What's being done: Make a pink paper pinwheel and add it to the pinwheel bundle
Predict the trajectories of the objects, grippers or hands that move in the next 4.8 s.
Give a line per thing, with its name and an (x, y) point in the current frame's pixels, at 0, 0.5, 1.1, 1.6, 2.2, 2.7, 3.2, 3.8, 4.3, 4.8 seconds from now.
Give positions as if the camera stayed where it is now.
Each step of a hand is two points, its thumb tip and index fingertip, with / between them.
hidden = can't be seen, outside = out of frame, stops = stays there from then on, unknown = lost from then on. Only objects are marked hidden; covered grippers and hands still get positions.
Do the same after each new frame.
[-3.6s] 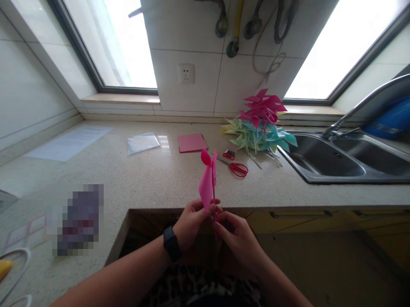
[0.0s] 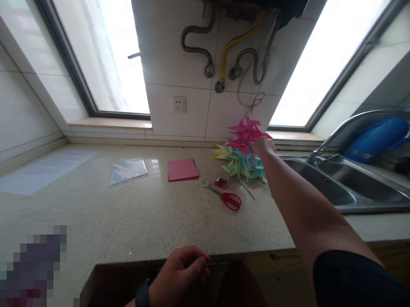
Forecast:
left hand: (208, 258)/(209, 265) (208, 258)/(209, 265) (208, 260)/(209, 266) (208, 258)/(210, 265) (206, 302)/(208, 304) (197, 297)/(196, 300) (174, 241)/(182, 232) (167, 228)/(172, 214) stops

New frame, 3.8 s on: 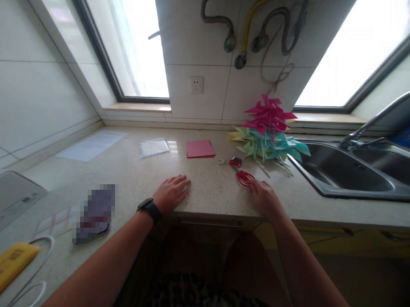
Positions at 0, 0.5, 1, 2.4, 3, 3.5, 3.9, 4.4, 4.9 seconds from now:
pink square paper sheet: (200, 148) (200, 148) (200, 148) (200, 148) (197, 150) (195, 151) (192, 161) (215, 186) (214, 192)
left hand: (187, 192)/(191, 182) (188, 191)/(190, 182) (187, 190)/(190, 182) (187, 189)/(190, 181) (187, 189)/(191, 181) (187, 188)/(190, 181) (183, 182)/(186, 182) (189, 191)/(194, 188) (202, 215)/(208, 197)
right hand: (250, 185)/(245, 183) (250, 187)/(247, 182) (249, 187)/(248, 184) (212, 164)/(207, 158) (195, 160)/(196, 155) (195, 163)/(197, 158) (199, 170)/(198, 172) (227, 206)/(221, 204) (225, 218)/(220, 205)

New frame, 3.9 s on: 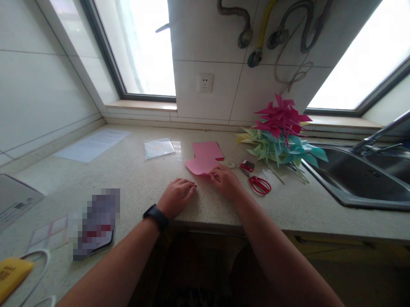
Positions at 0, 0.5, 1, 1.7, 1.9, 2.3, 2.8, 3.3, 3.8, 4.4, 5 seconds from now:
pink square paper sheet: (202, 165) (229, 194) (229, 200) (231, 217) (233, 219) (239, 257) (245, 264) (248, 270) (249, 271) (245, 264) (246, 231)
left hand: (195, 188)/(197, 189) (203, 199)/(207, 195) (217, 227)/(222, 206) (216, 230)/(220, 224) (220, 233)/(219, 234) (216, 238)/(214, 238) (219, 253)/(216, 248) (219, 253)/(215, 248) (219, 253)/(215, 248) (218, 248)/(214, 244) (205, 231)/(218, 227)
right hand: (211, 175)/(210, 177) (245, 218)/(238, 214) (243, 230)/(236, 216) (245, 230)/(238, 222) (255, 230)/(249, 229) (265, 240)/(258, 236) (272, 249)/(266, 245) (283, 259)/(274, 253) (286, 260)/(278, 253) (279, 256)/(271, 248) (283, 228)/(279, 227)

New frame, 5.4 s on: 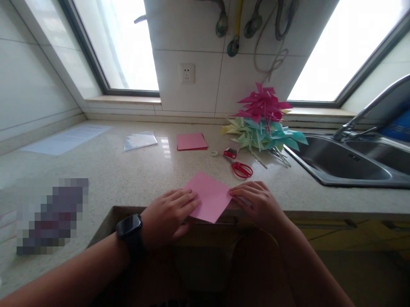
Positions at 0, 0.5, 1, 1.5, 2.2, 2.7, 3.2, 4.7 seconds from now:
pink square paper sheet: (208, 195) (200, 185) (196, 180) (194, 181) stops
left hand: (191, 221)/(203, 203) (189, 212)/(194, 184) (187, 212)/(197, 185) (188, 211)/(196, 187) (187, 211)/(195, 187) (187, 211)/(195, 188) (187, 210)/(195, 189) (185, 213)/(200, 195)
right hand: (233, 198)/(229, 195) (217, 207)/(211, 196) (204, 209)/(200, 204) (208, 214)/(203, 210) (212, 225)/(201, 208) (210, 222)/(201, 207) (211, 225)/(201, 211) (205, 219)/(201, 206)

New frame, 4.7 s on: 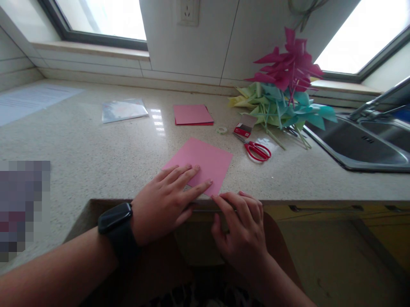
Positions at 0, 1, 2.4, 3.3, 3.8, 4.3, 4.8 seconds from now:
left hand: (192, 206)/(211, 183) (192, 204)/(212, 183) (193, 206)/(212, 184) (194, 205)/(211, 183) (193, 205)/(212, 184) (194, 205)/(211, 183) (194, 203)/(208, 170)
right hand: (220, 214)/(214, 198) (221, 218)/(215, 199) (217, 213)/(213, 193) (224, 217)/(215, 199) (221, 215)/(213, 195) (217, 210)/(212, 189) (209, 206)/(207, 176)

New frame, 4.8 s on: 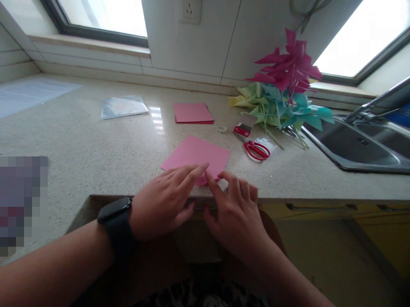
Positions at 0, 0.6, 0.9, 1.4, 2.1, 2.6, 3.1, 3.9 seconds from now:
left hand: (194, 200)/(209, 168) (193, 198)/(208, 166) (193, 200)/(209, 170) (192, 203)/(209, 180) stops
right hand: (209, 203)/(207, 174) (203, 199)/(203, 164) (215, 206)/(209, 177) (224, 214)/(214, 194) (225, 215)/(215, 195) (224, 214)/(215, 193) stops

